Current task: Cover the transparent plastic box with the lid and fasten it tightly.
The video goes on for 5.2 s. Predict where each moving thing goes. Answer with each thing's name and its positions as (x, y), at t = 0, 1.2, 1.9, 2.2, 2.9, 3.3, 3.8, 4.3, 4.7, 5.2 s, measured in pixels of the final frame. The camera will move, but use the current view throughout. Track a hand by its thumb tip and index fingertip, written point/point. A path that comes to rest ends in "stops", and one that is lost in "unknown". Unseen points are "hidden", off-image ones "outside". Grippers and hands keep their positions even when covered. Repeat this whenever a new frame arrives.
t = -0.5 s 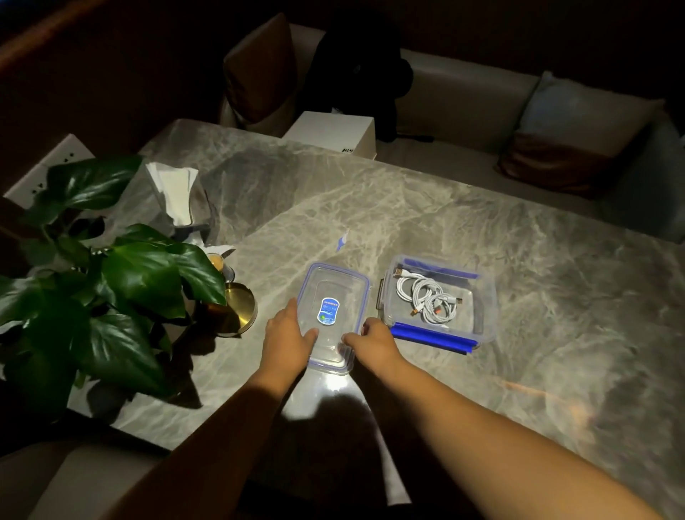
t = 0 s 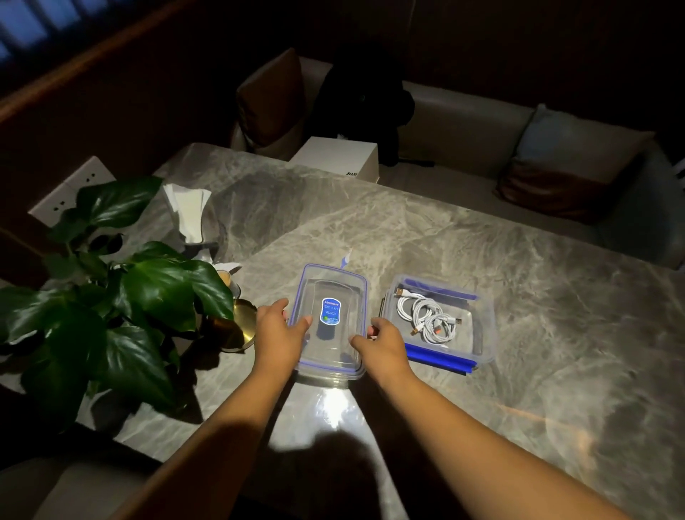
clear plastic lid with blue rim and label: (330, 319) (426, 280) (465, 291) (466, 301) (441, 310) (441, 312) (441, 314) (442, 315) (443, 317) (458, 327)
clear plastic box with blue latches holding white cables: (437, 325) (437, 325) (437, 325) (437, 325) (437, 325) (437, 325) (439, 325) (440, 325) (442, 327) (457, 334)
left hand: (308, 315)/(286, 299) (412, 304)/(407, 298) (416, 298)/(415, 291) (417, 296)/(407, 283) (395, 305)/(394, 317) (396, 308)/(396, 320) (399, 305)/(389, 299) (398, 306)/(383, 309) (398, 309)/(383, 311) (435, 355)/(425, 363)
right hand: (354, 339)/(361, 329) (460, 317)/(459, 306) (510, 321)/(500, 311) (515, 322)/(503, 314) (487, 322)/(496, 317) (485, 320)/(491, 318) (486, 327)/(492, 328) (486, 325)/(498, 343) (487, 335)/(496, 348) (468, 347)/(479, 356)

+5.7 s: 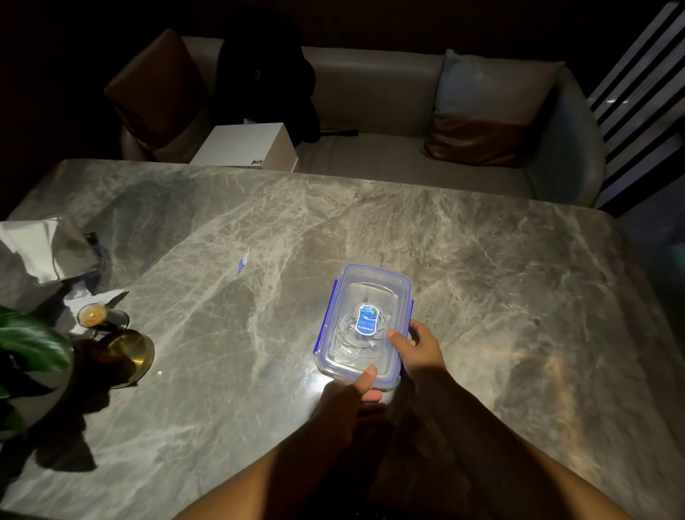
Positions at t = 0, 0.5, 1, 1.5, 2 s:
clear plastic lid with blue rim and label: (366, 323) (386, 332) (392, 335) stops
clear plastic box with blue latches holding white cables: (365, 330) (385, 339) (391, 342) stops
left hand: (378, 369)/(377, 378) (358, 355)/(331, 355) (370, 351)/(360, 355) (371, 349)/(353, 342) (372, 342)/(354, 314)
right hand: (391, 337)/(395, 328) (411, 340)/(413, 325) (417, 338)/(420, 325) (421, 340)/(425, 342) (421, 343)/(429, 322)

